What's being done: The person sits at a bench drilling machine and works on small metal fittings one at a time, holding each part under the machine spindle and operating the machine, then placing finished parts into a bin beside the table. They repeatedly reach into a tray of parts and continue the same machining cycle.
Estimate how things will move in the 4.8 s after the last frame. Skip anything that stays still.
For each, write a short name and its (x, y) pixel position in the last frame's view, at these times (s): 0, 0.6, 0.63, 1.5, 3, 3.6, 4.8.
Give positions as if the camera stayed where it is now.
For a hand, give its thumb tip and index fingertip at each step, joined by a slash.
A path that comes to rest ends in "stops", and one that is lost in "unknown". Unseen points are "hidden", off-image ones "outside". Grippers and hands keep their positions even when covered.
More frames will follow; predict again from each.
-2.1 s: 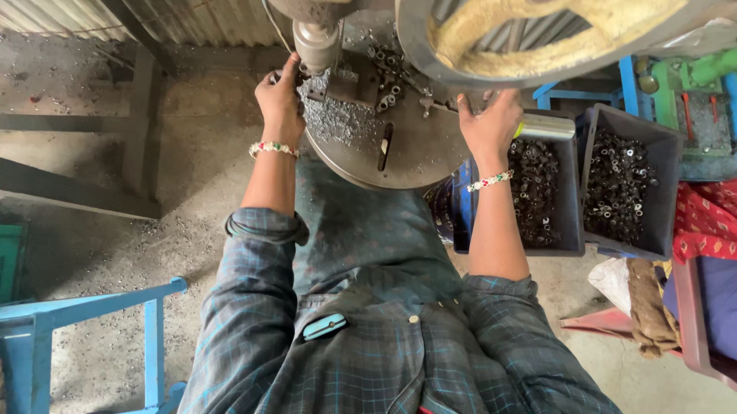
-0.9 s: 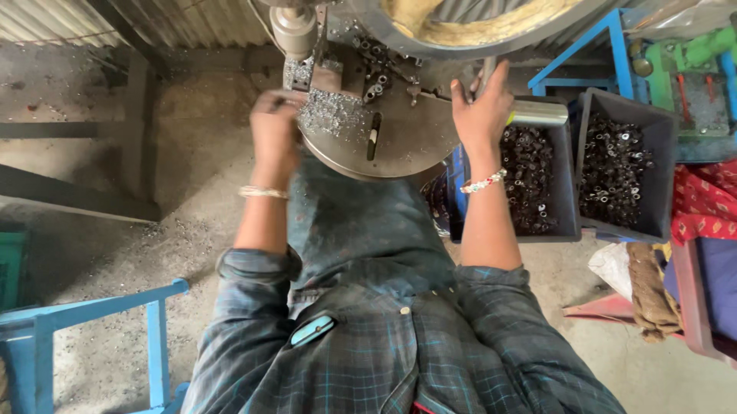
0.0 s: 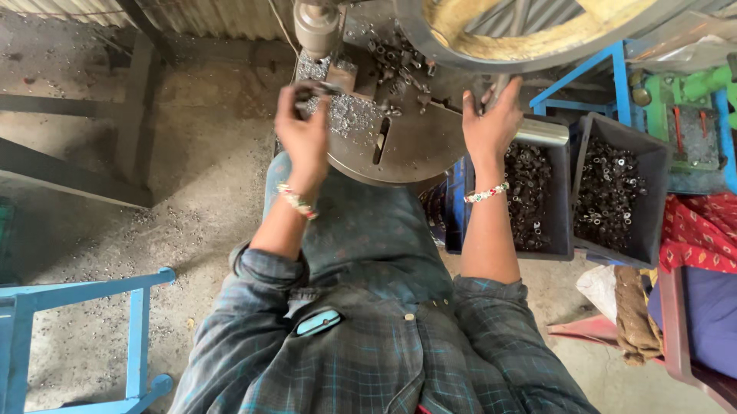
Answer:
steel feed lever: (507, 71) (512, 61) (512, 60) (590, 133) (591, 157) (506, 89) (505, 76)
large yellow spoked handwheel: (530, 17) (561, 20) (561, 19) (564, 26) (573, 57) (534, 29) (545, 16)
handful of small metal fittings: (309, 97) (279, 69) (279, 68) (281, 62) (283, 68) (199, 84) (276, 100)
left hand: (327, 92)/(317, 82) (291, 62)/(291, 59) (292, 62)/(292, 59) (297, 52)/(298, 48) (298, 57)/(294, 70) (172, 53)/(182, 50) (281, 92)/(274, 80)
right hand: (467, 96)/(513, 73) (468, 93)/(501, 79) (468, 94)/(501, 81) (458, 23)/outside (456, 35)/(495, 10) (469, 107)/(517, 85) (470, 96)/(513, 75)

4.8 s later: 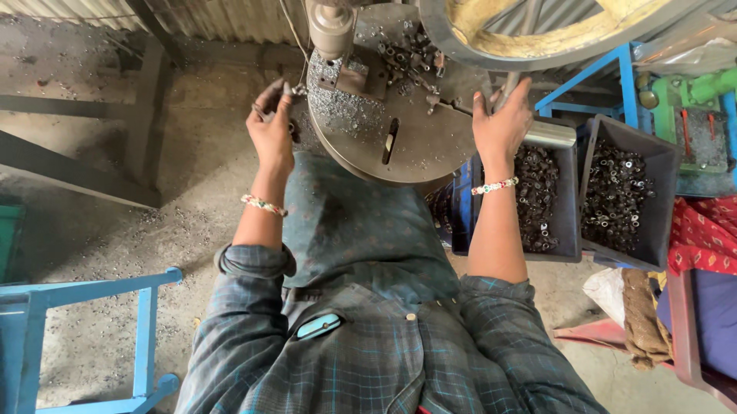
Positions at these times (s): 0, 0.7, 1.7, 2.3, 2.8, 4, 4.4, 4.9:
steel feed lever: (512, 78) (518, 58) (571, 138) (517, 79) (522, 45) (521, 46) (487, 56) (486, 54)
large yellow spoked handwheel: (553, 18) (545, 22) (602, 37) (578, 9) (564, 10) (531, 31) (393, 26) (390, 31)
handful of small metal fittings: (286, 101) (291, 67) (292, 66) (281, 60) (293, 66) (267, 144) (401, 238) hidden
left hand: (291, 94)/(284, 81) (306, 64)/(303, 54) (312, 58)/(310, 61) (294, 44)/(293, 64) (309, 53)/(309, 64) (255, 122)/(262, 126) (421, 214)/(416, 221) (525, 170)/(532, 151)
right hand: (478, 97)/(521, 77) (474, 95)/(516, 76) outside (475, 105)/(523, 82) (469, 104)/(507, 87) (470, 85)/(497, 73) (447, 80)/(485, 58) (448, 81)/(479, 69)

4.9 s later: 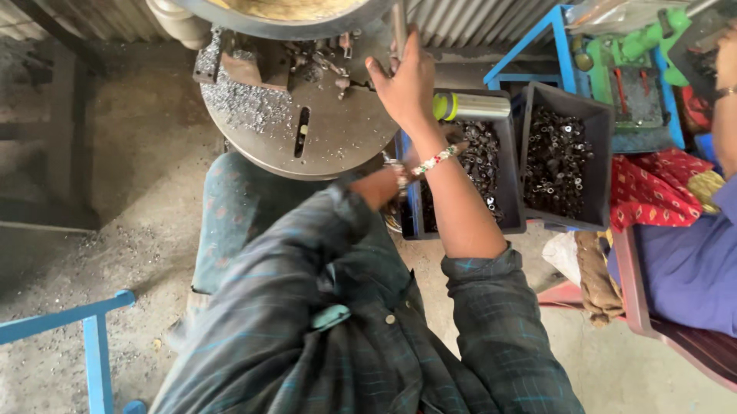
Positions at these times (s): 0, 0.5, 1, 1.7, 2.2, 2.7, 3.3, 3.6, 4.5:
steel feed lever: (400, 29) (409, 46) (417, 48) (423, 39) outside (442, 1) (561, 102) (510, 109) (443, 1)
large yellow spoked handwheel: (294, 12) (340, 2) (384, 1) outside outside outside outside outside outside
handful of small metal fittings: hidden hidden hidden hidden (205, 69) (215, 56) (212, 54) (207, 55) (220, 60)
left hand: (462, 146)/(467, 126) (358, 30)/(350, 7) (362, 94)/(350, 56) (360, 94)/(362, 71) (196, 62)/(196, 56) (209, 39)/(216, 52) (219, 49)/(224, 47) (218, 48)/(225, 47) (218, 34)/(218, 53)
right hand: (367, 61)/(395, 45) (378, 61)/(405, 56) (386, 55)/(412, 42) (394, 51)/(430, 16) (397, 50)/(421, 32) (399, 51)/(422, 46) (394, 7)/outside outside (398, 67)/(435, 46)

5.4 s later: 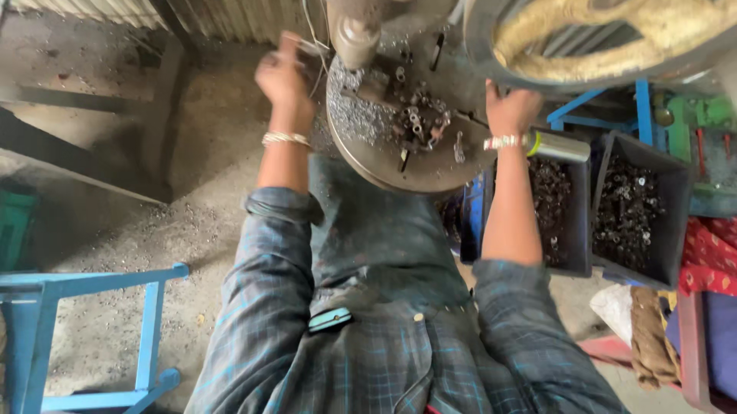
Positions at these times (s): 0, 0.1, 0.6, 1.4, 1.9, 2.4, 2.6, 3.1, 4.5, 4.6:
steel feed lever: (538, 46) (537, 89) (530, 83) (538, 84) (550, 46) (547, 50) (685, 150) (670, 144) (542, 62) (541, 65)
large yellow spoked handwheel: (605, 29) (598, 26) (533, 50) (603, 19) (604, 18) (604, 26) (615, 33) (619, 30) (603, 30) (608, 32)
handful of small metal fittings: (309, 49) (257, 43) (388, 129) (312, 72) (323, 66) (325, 62) (326, 64) (323, 64) (328, 74) (330, 75)
left hand: (289, 28)/(290, 49) (231, 23)/(244, 45) (401, 134)/(382, 127) (315, 79)/(298, 65) (324, 66)/(320, 57) (330, 60)/(334, 57) (331, 63)/(333, 61) (322, 58)/(325, 59) (329, 55)/(326, 73) (330, 58)/(329, 74)
right hand: (485, 68)/(523, 66) (491, 104)/(535, 93) (491, 103)/(545, 81) (494, 103)/(547, 84) (494, 105)/(535, 91) (490, 101)/(520, 98) (488, 61)/(520, 47) (493, 47)/(531, 27) (488, 105)/(521, 101) (482, 102)/(506, 88)

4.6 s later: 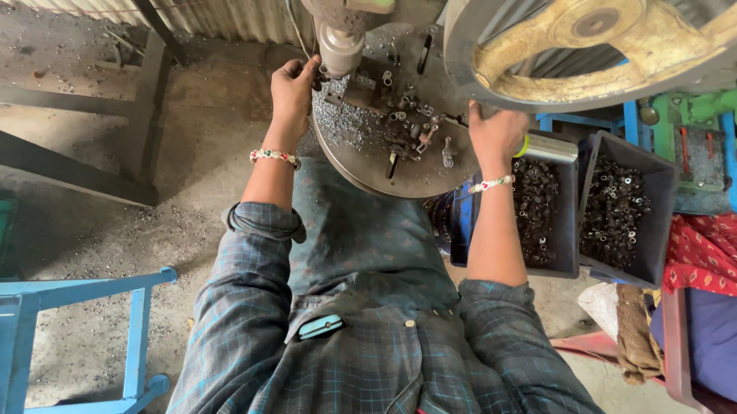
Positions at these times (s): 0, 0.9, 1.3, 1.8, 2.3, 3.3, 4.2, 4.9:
steel feed lever: (530, 67) (525, 98) (515, 91) (514, 87) (518, 91) (521, 83) (521, 91) (661, 148)
large yellow spoked handwheel: (595, 34) (600, 31) (537, 57) (513, 53) (570, 34) (560, 51) (588, 40) (611, 44)
handful of small metal fittings: (317, 76) (228, 65) (362, 143) (395, 131) (278, 86) (396, 119) (306, 80) (315, 70)
left hand: (316, 59)/(316, 76) (198, 48)/(212, 49) (380, 151)/(372, 135) (396, 152)/(398, 137) (298, 72)/(292, 72) (399, 134)/(400, 129) (308, 78)/(304, 70) (324, 68)/(323, 66)
right hand: (471, 103)/(495, 89) (481, 112)/(521, 95) (482, 104)/(538, 86) (477, 104)/(522, 83) (478, 105)/(534, 80) (482, 91)/(540, 67) (486, 99)/(540, 71) (473, 50)/(497, 28)

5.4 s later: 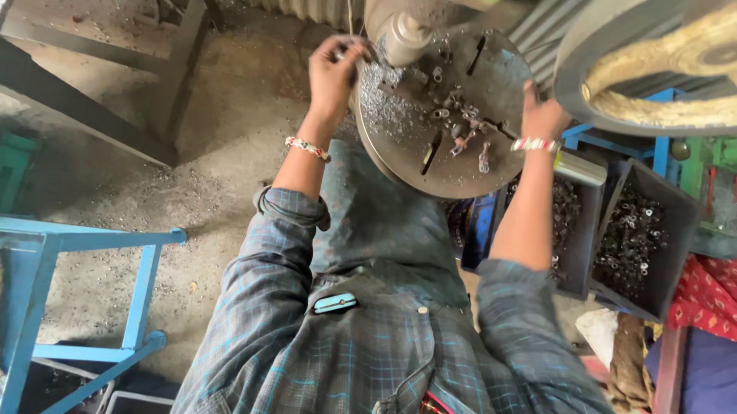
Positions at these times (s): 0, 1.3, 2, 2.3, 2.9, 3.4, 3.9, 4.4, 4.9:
steel feed lever: hidden (565, 118) (555, 117) (668, 195) (558, 122) (556, 104) (553, 107) (559, 108) (577, 69)
large yellow spoked handwheel: (668, 63) (650, 67) (656, 63) (669, 79) (640, 75) (576, 72) (588, 65) (620, 60) (625, 67)
handful of small metal fittings: (350, 52) (351, 54) (362, 55) (364, 53) (275, 33) (407, 119) (388, 109) (336, 55) (352, 57)
left hand: (358, 45)/(360, 42) (354, 41)/(353, 56) (371, 44)/(370, 57) (375, 42)/(376, 54) (259, 16)/(270, 23) (420, 129)/(411, 112) (391, 109)/(385, 103) (341, 47)/(337, 42) (362, 48)/(365, 45)
right hand: (524, 71)/(571, 59) (516, 116)/(554, 110) (513, 104)/(541, 95) (521, 57)/(550, 41) (518, 118)/(558, 110) (517, 110)/(578, 95) (515, 113)/(567, 98) (519, 114)/(571, 98) (514, 106)/(552, 101)

